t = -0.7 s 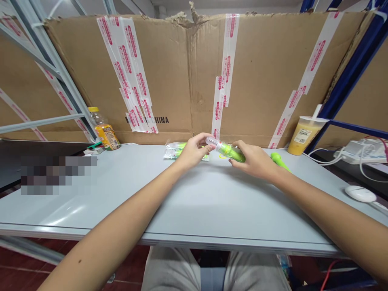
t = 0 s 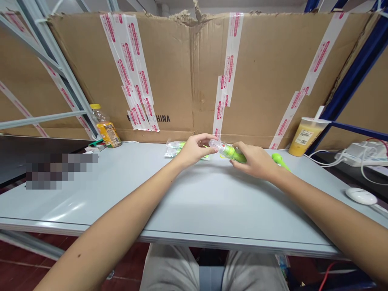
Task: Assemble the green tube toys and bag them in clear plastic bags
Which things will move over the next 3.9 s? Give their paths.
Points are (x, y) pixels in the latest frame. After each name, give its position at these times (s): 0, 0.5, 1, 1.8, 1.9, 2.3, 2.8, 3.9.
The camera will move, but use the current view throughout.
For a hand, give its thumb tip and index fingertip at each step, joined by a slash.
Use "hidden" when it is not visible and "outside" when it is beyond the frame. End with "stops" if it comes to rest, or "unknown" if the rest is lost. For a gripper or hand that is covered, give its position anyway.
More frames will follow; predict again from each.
left hand: (221, 151)/(219, 141) (219, 148)/(217, 139) (219, 149)/(217, 139) (219, 146)/(216, 140) (219, 147)/(217, 139) (223, 150)/(222, 140) (224, 148)/(215, 141) (222, 144)/(221, 149)

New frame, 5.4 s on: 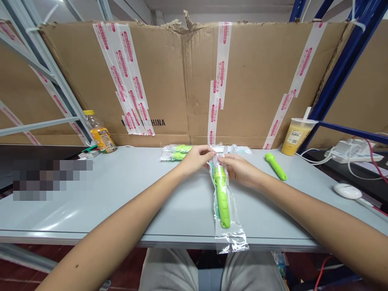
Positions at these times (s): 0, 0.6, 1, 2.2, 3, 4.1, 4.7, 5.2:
green tube toy with clear cap: (222, 194) (224, 199) (223, 197) (225, 193) (222, 195) (224, 191) (200, 170) (183, 166)
clear plastic bag: (226, 207) (227, 211) (226, 209) (229, 202) (225, 204) (225, 195) (202, 174) (183, 167)
left hand: (219, 153)/(217, 157) (219, 156)/(216, 158) (219, 154)/(208, 146) (219, 153)/(220, 152) (215, 156)/(218, 159) (219, 150)/(223, 156) (182, 143)/(186, 144) (158, 161)/(158, 160)
right hand: (214, 159)/(212, 161) (220, 156)/(220, 159) (221, 157)/(222, 157) (226, 155)/(230, 154) (229, 160)/(232, 158) (222, 154)/(225, 161) (229, 159)/(227, 152) (250, 144)/(250, 139)

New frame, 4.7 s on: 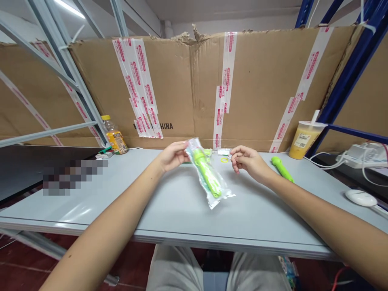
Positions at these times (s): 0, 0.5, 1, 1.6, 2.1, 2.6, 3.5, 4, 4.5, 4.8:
green tube toy with clear cap: (206, 171) (189, 167) (192, 166) (190, 164) stops
clear plastic bag: (208, 175) (189, 168) (192, 167) (188, 165) stops
green tube handle: (282, 169) (282, 169) (282, 169) (282, 169) (282, 169) (289, 168) (253, 164) (250, 165) (248, 165) (245, 169)
left hand: (189, 145)/(193, 146) (166, 162)/(167, 161) (170, 165)/(171, 163) (192, 199)/(189, 209) unknown
right hand: (235, 161)/(233, 154) (256, 146)/(256, 142) (250, 156)/(248, 154) (251, 157)/(246, 158) (275, 144)/(273, 146) (268, 162)/(273, 160) (243, 167)/(240, 165) (243, 169)/(237, 165) (240, 171)/(231, 156) (234, 173)/(228, 158)

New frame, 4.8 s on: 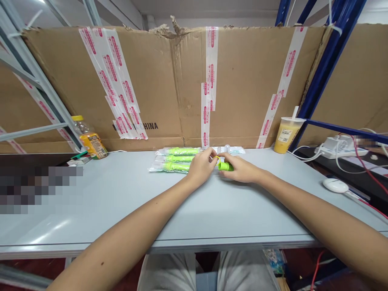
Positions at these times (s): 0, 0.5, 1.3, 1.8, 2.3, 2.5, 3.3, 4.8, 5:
green tube handle: (230, 168) (229, 169) (230, 165) (229, 166) (239, 170) (239, 169) (235, 167) (241, 166) (244, 166)
small yellow-green ring: (218, 158) (217, 160) (222, 160) (219, 161) (221, 156) (220, 154) (222, 151) (227, 151) (228, 152)
left hand: (215, 159)/(216, 157) (215, 161)/(217, 158) (222, 161)/(223, 161) (221, 162)/(220, 158) (215, 162)/(219, 155) (211, 162)/(218, 153) (214, 158)/(216, 148) (217, 152)/(213, 139) (222, 154)/(218, 140)
right hand: (222, 173)/(216, 158) (220, 174)/(216, 162) (222, 168)/(220, 162) (219, 169)/(218, 166) (218, 159)/(224, 162) (217, 160)/(223, 156) (222, 158)/(226, 149) (224, 156)/(226, 151) (224, 160)/(227, 153)

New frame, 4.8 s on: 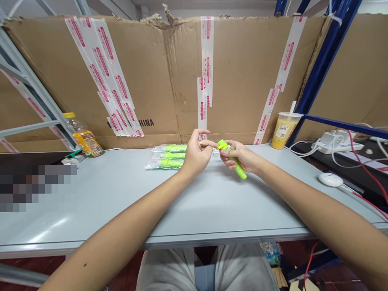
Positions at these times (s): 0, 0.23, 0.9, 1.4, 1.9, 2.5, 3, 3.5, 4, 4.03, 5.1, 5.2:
small yellow-green ring: (223, 147) (224, 148) (225, 148) (234, 144) (222, 150) (222, 149) (223, 150) (229, 148) stops
left hand: (213, 148)/(209, 135) (218, 150)/(214, 136) (219, 149)/(213, 139) (212, 152)/(215, 143) (221, 150)/(220, 146) (220, 151)/(219, 146) (220, 152)/(219, 147) (220, 153)/(225, 150) (220, 158)/(229, 154) stops
right hand: (219, 152)/(222, 147) (220, 157)/(223, 149) (219, 154)/(222, 147) (231, 153)/(220, 142) (222, 148)/(223, 149) (223, 149)/(226, 147) (226, 147)/(229, 148) (231, 145)/(229, 146) (232, 148)/(230, 150) stops

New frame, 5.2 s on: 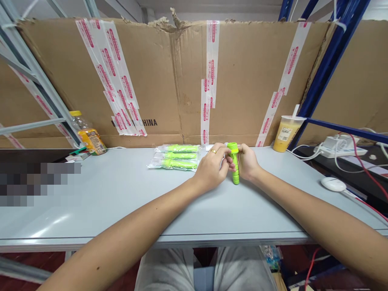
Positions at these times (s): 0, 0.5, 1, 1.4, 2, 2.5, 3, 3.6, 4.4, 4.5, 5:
green tube handle: (235, 163) (234, 163) (247, 148) (240, 149) (235, 153) (240, 148) (246, 146) (235, 155) stops
small yellow-green ring: (233, 150) (233, 150) (242, 138) hidden hidden hidden hidden hidden hidden hidden hidden
small white light insert: hidden hidden (218, 148) (219, 148) (221, 147) (228, 140) (235, 136) (224, 149) (223, 151) stops
clear plastic cap: hidden hidden (226, 150) (226, 150) (226, 150) (226, 150) (225, 149) (212, 146) (212, 146) (212, 146) (209, 148)
left hand: (224, 160)/(232, 155) (225, 161)/(234, 154) (211, 155)/(220, 149) (217, 147)/(218, 147) (217, 143)/(213, 144) (221, 150)/(219, 138) (227, 148)/(229, 142) (206, 140)/(202, 143) (208, 139)/(203, 141) (208, 139)/(203, 141) (216, 146)/(210, 149)
right hand: (234, 149)/(231, 151) (233, 149)/(230, 149) (245, 138)/(246, 137) (239, 142)/(238, 144) (226, 156)/(228, 154) (230, 147)/(232, 148) (236, 144)/(240, 147) (225, 155)/(231, 158) (224, 156)/(227, 159) stops

